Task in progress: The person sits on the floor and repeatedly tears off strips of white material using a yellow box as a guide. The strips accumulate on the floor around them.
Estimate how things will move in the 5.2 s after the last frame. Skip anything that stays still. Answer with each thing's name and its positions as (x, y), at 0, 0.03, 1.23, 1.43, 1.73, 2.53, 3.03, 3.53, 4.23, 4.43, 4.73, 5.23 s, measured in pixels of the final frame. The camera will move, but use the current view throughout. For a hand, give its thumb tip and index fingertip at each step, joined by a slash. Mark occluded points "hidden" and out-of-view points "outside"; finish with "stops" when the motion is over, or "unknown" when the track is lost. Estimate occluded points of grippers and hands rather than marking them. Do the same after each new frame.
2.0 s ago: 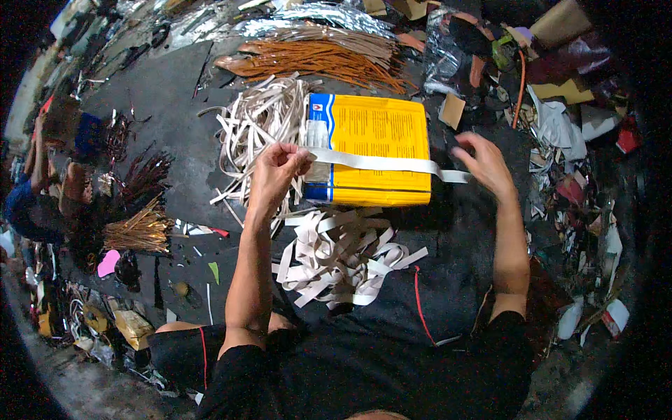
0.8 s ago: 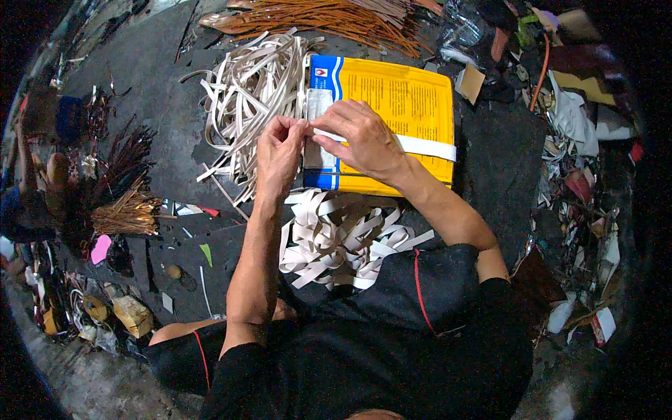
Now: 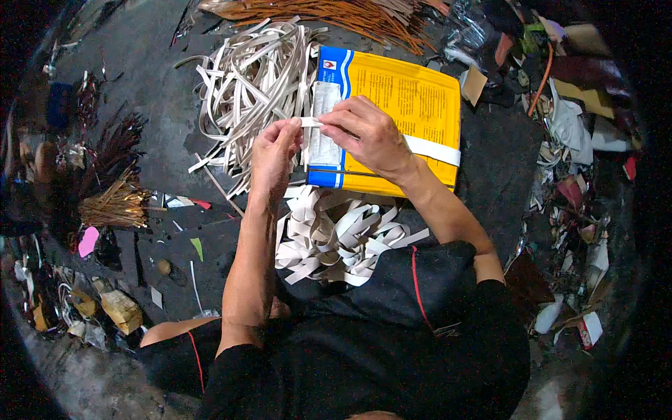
white strip: (412, 145) (412, 145) (354, 132) (354, 132) (352, 130) (314, 121) (311, 124) (297, 123) (284, 123) (283, 123) (254, 120) hidden
left hand: (297, 121)/(301, 125) (295, 121)/(300, 126) (267, 124)/(271, 130) (260, 114)/(284, 119) (300, 120)/(302, 127) (293, 115)/(302, 124) (300, 119)/(306, 127) (281, 122)/(284, 130) (258, 123)/(260, 131) (252, 124)/(254, 133) (220, 110)/(227, 110) (232, 88)/(235, 97)
right hand: (327, 132)/(325, 120) (327, 132)/(325, 120) (326, 132)/(322, 120) (327, 131)/(323, 120) (327, 131)/(324, 120) (326, 129)/(324, 118) (330, 133)/(330, 123) (334, 133)/(332, 124) (327, 130)/(325, 122) (327, 129)/(322, 120) (332, 140)/(325, 122) (341, 111)/(344, 90)

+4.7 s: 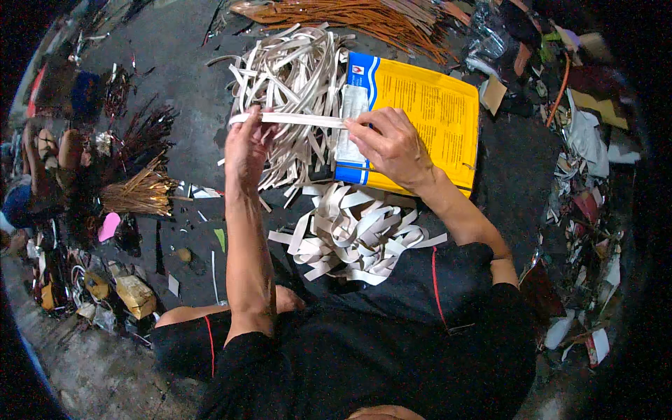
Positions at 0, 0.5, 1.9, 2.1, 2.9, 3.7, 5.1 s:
white strip: hidden hidden hidden (378, 209) (386, 211) (419, 204) (442, 150)
left hand: (253, 108)/(259, 109) (266, 88)/(268, 97) (396, 203)/(392, 205) (373, 198)/(370, 200) (360, 210)/(365, 205) (392, 209)/(374, 195) (336, 119)/(333, 123)
right hand: (358, 141)/(352, 124) (367, 114)/(371, 95) (422, 215)/(424, 210) (396, 230)/(396, 221) (395, 218)/(396, 208) (418, 220)/(411, 179) (362, 124)/(356, 114)

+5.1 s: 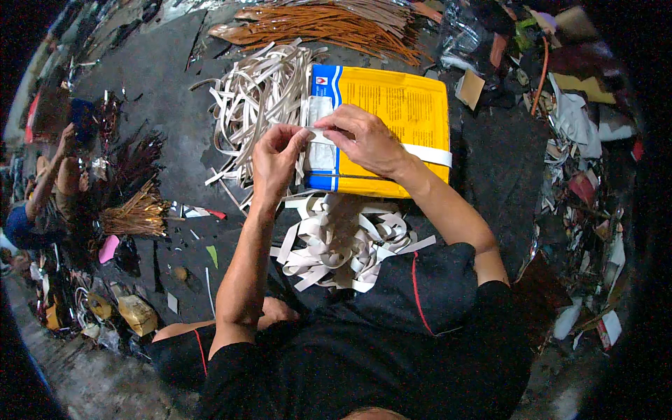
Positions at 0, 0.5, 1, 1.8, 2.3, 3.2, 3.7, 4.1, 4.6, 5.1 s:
white strip: (413, 151) (403, 150) (402, 152) (404, 151) (399, 149) (339, 144) (341, 145) (314, 138) (309, 136) (297, 138)
left hand: (306, 132)/(304, 136) (302, 129)/(304, 133) (303, 133)/(306, 137) (284, 140)/(286, 142) (296, 135)/(300, 141) (292, 134)/(302, 139) (298, 134)/(298, 142) (287, 136)/(288, 144) (299, 134)/(304, 144) (281, 139)/(283, 145)
right hand: (330, 134)/(323, 125) (321, 145)/(318, 131) (320, 142)/(317, 132) (324, 144)/(319, 133) (322, 145)/(317, 133) (318, 140)/(318, 131) (320, 143)/(317, 133) (322, 144)/(321, 135) stops

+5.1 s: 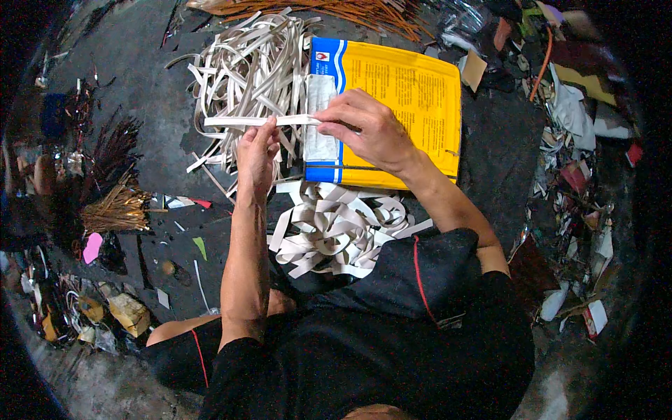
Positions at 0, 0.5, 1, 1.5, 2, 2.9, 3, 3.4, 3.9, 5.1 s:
white strip: (292, 120) (277, 120) (268, 120) (259, 120) (251, 119) (270, 88) (274, 88) (247, 69) hidden hidden
left hand: (272, 119)/(274, 126) (253, 120)/(255, 127) (237, 121)/(240, 127) (271, 110)/(289, 115) (305, 116)/(302, 119) (289, 93)/(291, 81) (293, 95)/(294, 85) (252, 20)/(249, 7) (300, 145)/(311, 143) (369, 246)/(376, 221)
right hand: (326, 130)/(324, 118) (323, 127)/(322, 118) (323, 127)/(319, 117) (322, 124)/(317, 115) (326, 142)/(319, 115) (355, 137)/(334, 140) (345, 144)/(329, 151) (319, 219)/(319, 209) (350, 214)/(362, 206) (385, 245)/(386, 236)

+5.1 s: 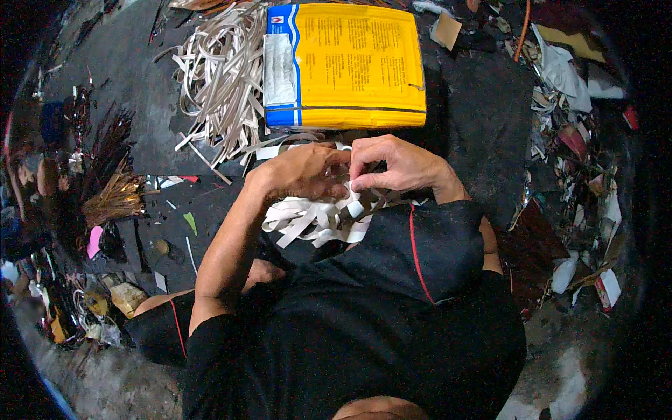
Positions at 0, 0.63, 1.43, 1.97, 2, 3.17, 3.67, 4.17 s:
white strip: hidden hidden (352, 91) (132, 158) (149, 165) (420, 65) (428, 112) (483, 63)
left hand: (343, 192)/(350, 168) (327, 141)/(324, 135) (355, 112)/(354, 75) unknown
right hand: (358, 187)/(359, 179) (338, 184)/(342, 153) (367, 179)/(355, 126) (331, 212)/(320, 196) (335, 213)/(323, 195) (501, 11)/outside (515, 71)/(494, 57) (598, 63)/(575, 23)

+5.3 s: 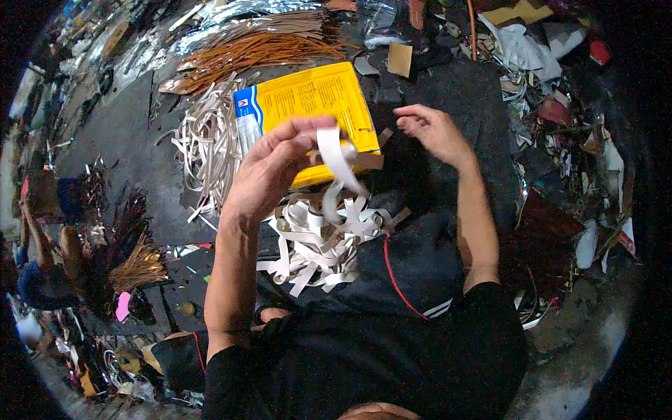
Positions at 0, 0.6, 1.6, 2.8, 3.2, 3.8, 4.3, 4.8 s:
white strip: (338, 163) (330, 119) (346, 129) (316, 138) (335, 136) (332, 134) stops
left hand: (313, 143)/(329, 126) (262, 77)/(265, 86) (307, 164)/(301, 175) (241, 150)/(246, 150) stops
right hand: (401, 126)/(404, 117) (348, 158)/(356, 145) (383, 86)/(369, 86) (322, 107)/(321, 96) (256, 147)/(254, 141) (265, 152)/(254, 148) (253, 155)/(253, 147) (257, 154)/(251, 147)

